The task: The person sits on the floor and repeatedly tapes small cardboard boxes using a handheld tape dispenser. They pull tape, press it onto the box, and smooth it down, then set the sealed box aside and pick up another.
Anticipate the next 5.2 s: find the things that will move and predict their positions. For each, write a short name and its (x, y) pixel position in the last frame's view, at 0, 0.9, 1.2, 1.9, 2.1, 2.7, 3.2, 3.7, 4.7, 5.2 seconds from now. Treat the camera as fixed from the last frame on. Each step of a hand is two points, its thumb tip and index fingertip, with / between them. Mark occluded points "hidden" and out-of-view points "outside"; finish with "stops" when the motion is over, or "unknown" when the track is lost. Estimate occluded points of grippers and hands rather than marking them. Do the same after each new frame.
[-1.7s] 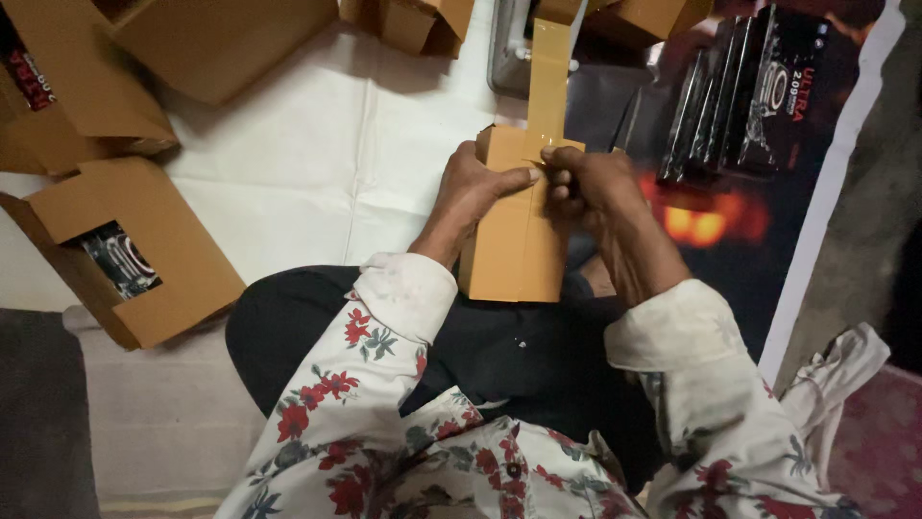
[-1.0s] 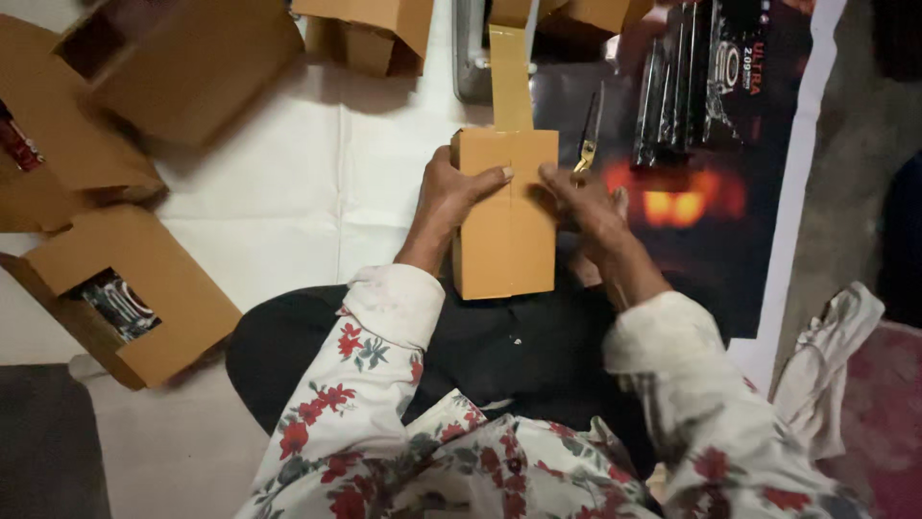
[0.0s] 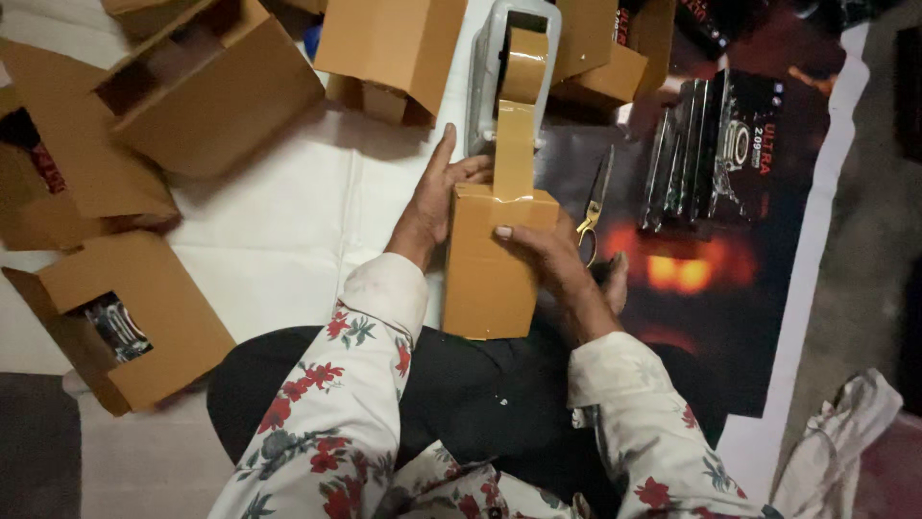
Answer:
small closed cardboard box: (496, 262) (493, 251) (497, 250) (501, 252) (498, 255) (502, 254) (514, 248) (508, 265) (503, 293) (502, 288)
gray tape dispenser with brown tape: (516, 79) (516, 24) (519, 45) (519, 45) (519, 45) (519, 45) (519, 45) (519, 45) (512, 136) (502, 50)
left hand: (442, 131)/(496, 163) (430, 61)/(505, 110) (485, 247)/(479, 191) (500, 263)/(476, 217) (502, 266)/(478, 220) (503, 264)/(481, 218) (510, 268)/(489, 216) (473, 218)/(454, 208) (487, 273)/(486, 238) (487, 276)/(487, 235)
right hand: (505, 229)/(505, 204) (496, 247)/(523, 208) (502, 246)/(525, 203) (556, 254)/(526, 213) (526, 238)/(528, 223) (506, 193)/(523, 225) (552, 217)/(517, 223) (546, 225)/(519, 228) (504, 224)/(506, 227) (483, 143)/(487, 154)

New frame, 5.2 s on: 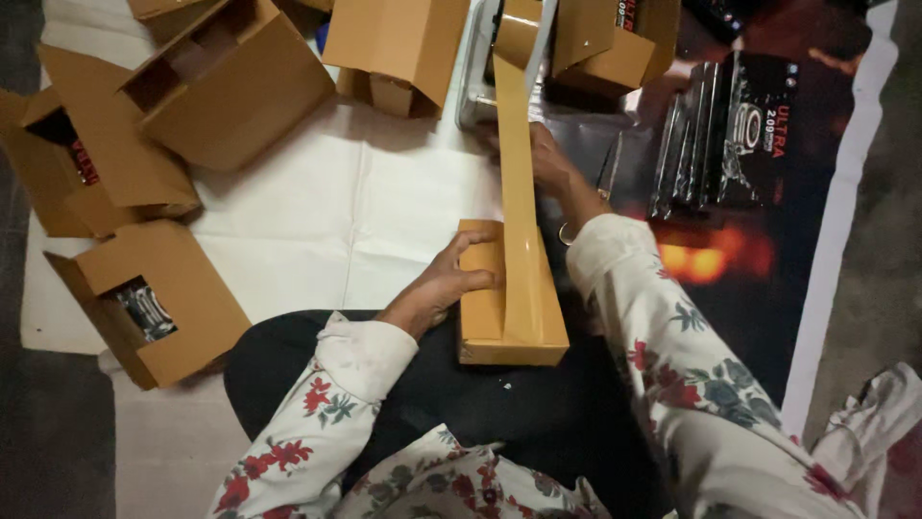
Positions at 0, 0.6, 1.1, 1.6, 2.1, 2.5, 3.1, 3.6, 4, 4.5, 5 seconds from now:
small closed cardboard box: (511, 294) (518, 272) (513, 279) (521, 276) (528, 277) (529, 278) (527, 275) (513, 288) (497, 282) stops
gray tape dispenser with brown tape: (507, 55) (484, 79) stops
left hand: (496, 282)/(497, 239) (511, 268)/(465, 201) (496, 220)/(480, 210) (487, 204)/(481, 201) (486, 206)/(475, 205) (500, 202)/(480, 203) (490, 202)/(483, 206) (486, 197)/(476, 217) (477, 187)/(469, 205) (475, 197)/(475, 206) (477, 197)/(472, 211)
right hand: (495, 144)/(500, 155) (539, 206)/(537, 199) (539, 210)/(526, 207) (546, 201)/(529, 196) (546, 202)/(527, 203) (550, 199)/(531, 200) (551, 196)/(532, 194) (544, 215)/(523, 217) (542, 213)/(520, 201) stops

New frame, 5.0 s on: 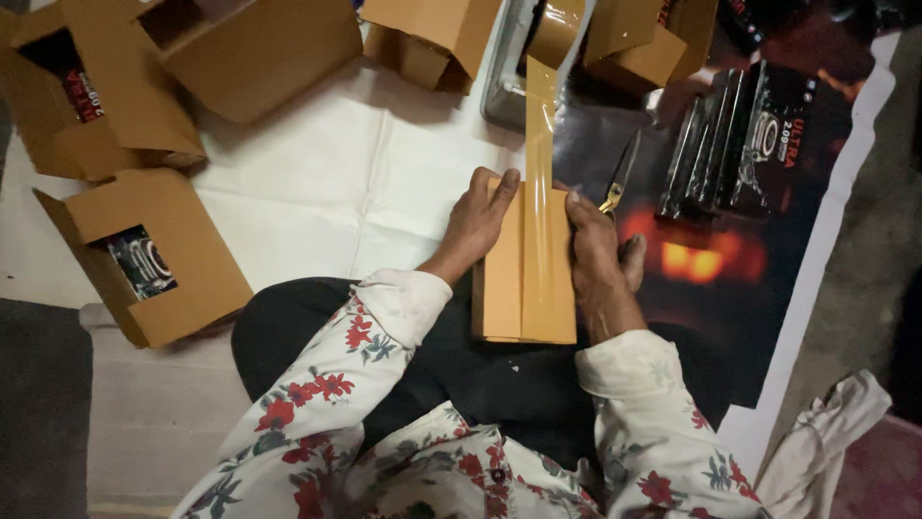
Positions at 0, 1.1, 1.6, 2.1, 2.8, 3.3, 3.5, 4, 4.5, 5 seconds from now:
small closed cardboard box: (526, 262) (531, 261) (527, 260) (528, 259) (522, 266) (508, 265) (511, 269) (525, 275) (515, 268) (537, 279)
left hand: (514, 173)/(499, 188) (511, 168)/(497, 188) (521, 175)/(494, 187) (520, 169)/(498, 181) (536, 164)/(520, 183) (521, 153)/(518, 184) (522, 145)/(516, 191) (524, 142)/(524, 179) (515, 130)/(531, 177) (542, 151)/(544, 192)
right hand: (571, 195)/(546, 184) (575, 186)/(549, 180) (570, 186)/(546, 185) (574, 183)/(549, 181) (564, 186)/(549, 179) (544, 194)/(528, 187) (541, 201)/(524, 194) (565, 201)/(545, 203) (581, 199)/(558, 193) (595, 204)/(571, 191)

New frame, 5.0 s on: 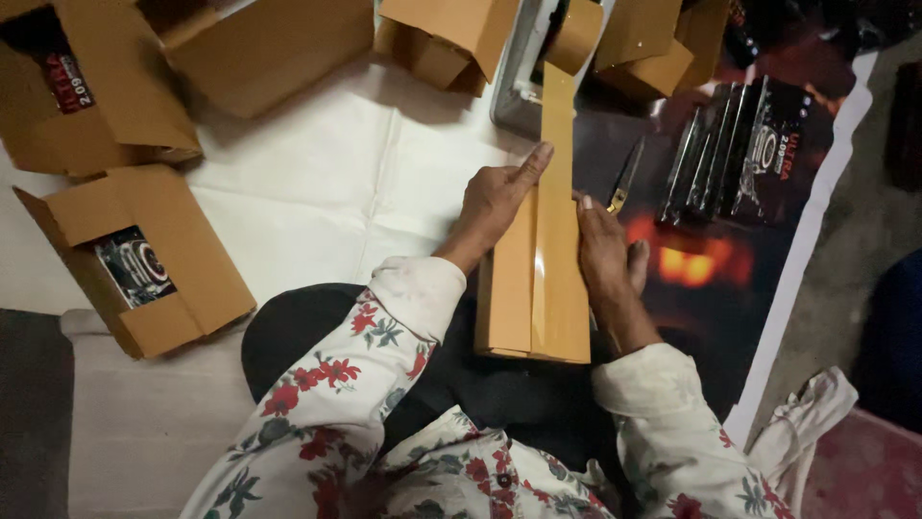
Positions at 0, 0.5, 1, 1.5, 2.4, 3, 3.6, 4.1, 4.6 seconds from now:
left hand: (543, 148)/(541, 189) (510, 148)/(530, 184) (527, 148)/(532, 185) (553, 163)/(536, 197) (552, 157)/(512, 210) (546, 168)/(525, 186) (542, 162)/(516, 202) (555, 174)/(528, 202) (552, 179)/(527, 197)
right hand: (593, 201)/(567, 189) (583, 188)/(559, 177) (585, 194)/(562, 181) (583, 193)/(562, 179) (587, 196)/(565, 180) (562, 249)/(588, 209) (534, 256)/(582, 205) (562, 193)/(642, 135) (505, 318)/(616, 226)

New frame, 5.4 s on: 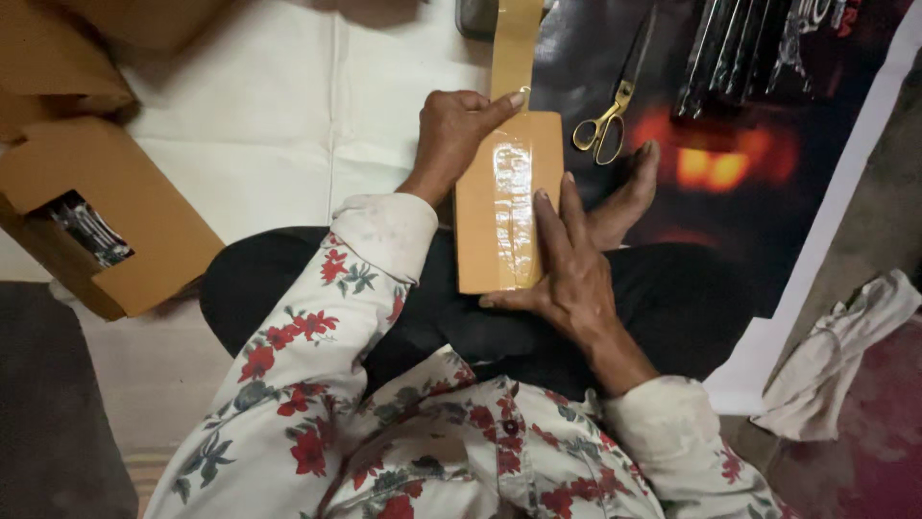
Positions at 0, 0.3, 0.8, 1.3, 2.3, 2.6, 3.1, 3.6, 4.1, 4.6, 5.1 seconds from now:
small closed cardboard box: (509, 203) (515, 215) (519, 206) (516, 220) (518, 177) (503, 167) (506, 165) (504, 172) (510, 166) (531, 160) (538, 136)
gray tape dispenser with brown tape: (497, 14) (497, 14) (497, 14) (497, 14) outside outside outside outside outside outside outside
left hand: (521, 104)/(503, 133) (520, 109)/(506, 136) (521, 99)/(508, 124) (524, 99)/(509, 137) outside/(500, 32) (513, 114)/(512, 97) (514, 117)/(497, 81) outside/(506, 41) outside/(489, 22) outside/(544, 0) (538, 137)/(547, 63)
right hand: (496, 309)/(549, 196) (493, 325)/(559, 189) (502, 181)/(592, 103) (519, 144)/(519, 144) (531, 123)/(566, 105) (507, 129)/(561, 87) (508, 134)/(551, 94) (506, 138)/(557, 93) (522, 130)/(562, 92) (543, 133)/(592, 81) (557, 133)/(605, 83)

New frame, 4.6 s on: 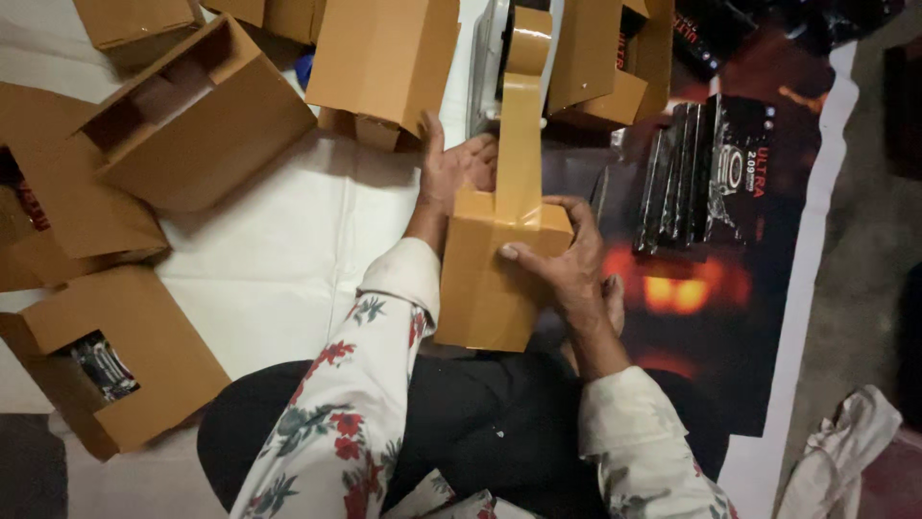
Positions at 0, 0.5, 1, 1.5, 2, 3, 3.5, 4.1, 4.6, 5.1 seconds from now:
small closed cardboard box: (498, 271) (503, 250) (523, 229) (529, 227) (507, 257) (523, 232) (531, 237) (509, 277) (504, 266) (500, 262)
gray tape dispenser with brown tape: (514, 61) (526, 67) (526, 67) (526, 67) (526, 67) (526, 67) (526, 67) (526, 72) (512, 80) (512, 80)
left hand: (422, 115)/(503, 134) (501, 256)/(505, 192) (501, 258)/(500, 187) (507, 261)/(508, 188) (503, 258)/(507, 206) (507, 256)/(509, 197) (466, 167)/(521, 190) (459, 105)/(518, 142) (490, 232)/(490, 220) (484, 230)/(484, 207)
right hand: (507, 248)/(545, 204) (520, 246)/(557, 203) (634, 198)/(577, 186) (561, 199)/(524, 206) (541, 227)/(523, 234) (568, 186)/(537, 200) (557, 206)/(530, 218) (544, 262)/(526, 244) (539, 258)/(541, 220) (548, 248)/(544, 221)

